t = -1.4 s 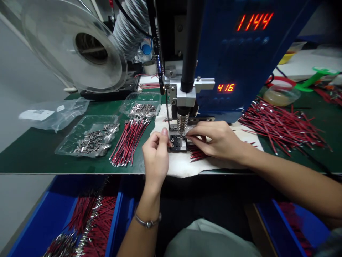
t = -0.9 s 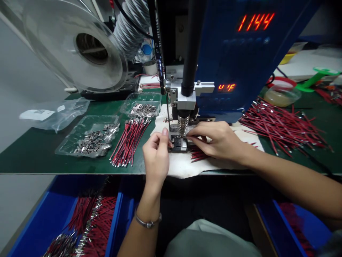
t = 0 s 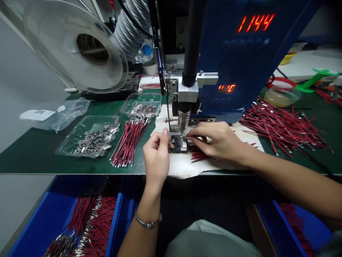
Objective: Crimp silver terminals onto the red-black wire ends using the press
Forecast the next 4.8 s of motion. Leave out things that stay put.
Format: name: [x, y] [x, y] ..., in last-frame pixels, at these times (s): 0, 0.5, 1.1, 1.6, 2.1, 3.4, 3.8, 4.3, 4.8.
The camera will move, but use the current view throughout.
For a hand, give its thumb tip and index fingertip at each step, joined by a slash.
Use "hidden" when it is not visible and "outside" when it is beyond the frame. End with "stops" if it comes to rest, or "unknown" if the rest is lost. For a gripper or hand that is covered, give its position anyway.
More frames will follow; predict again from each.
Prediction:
red-black wire with silver terminal: [186, 137] [187, 140] [190, 146] [191, 146] [192, 143] [190, 148] stops
left hand: [167, 130]/[169, 145] [165, 129]/[169, 145] [165, 129]/[169, 145] [168, 130]/[170, 145] [168, 130]/[169, 145] [168, 130]/[170, 145] [168, 130]/[169, 145] [169, 130]/[171, 145] [181, 146]/[185, 152]
right hand: [192, 139]/[188, 138] [196, 144]/[192, 143] [200, 150]/[197, 152] [203, 150]/[200, 153] [201, 146]/[198, 147] [203, 154]/[197, 149] [204, 153]/[199, 149] [205, 154]/[199, 150] [201, 150]/[196, 147]

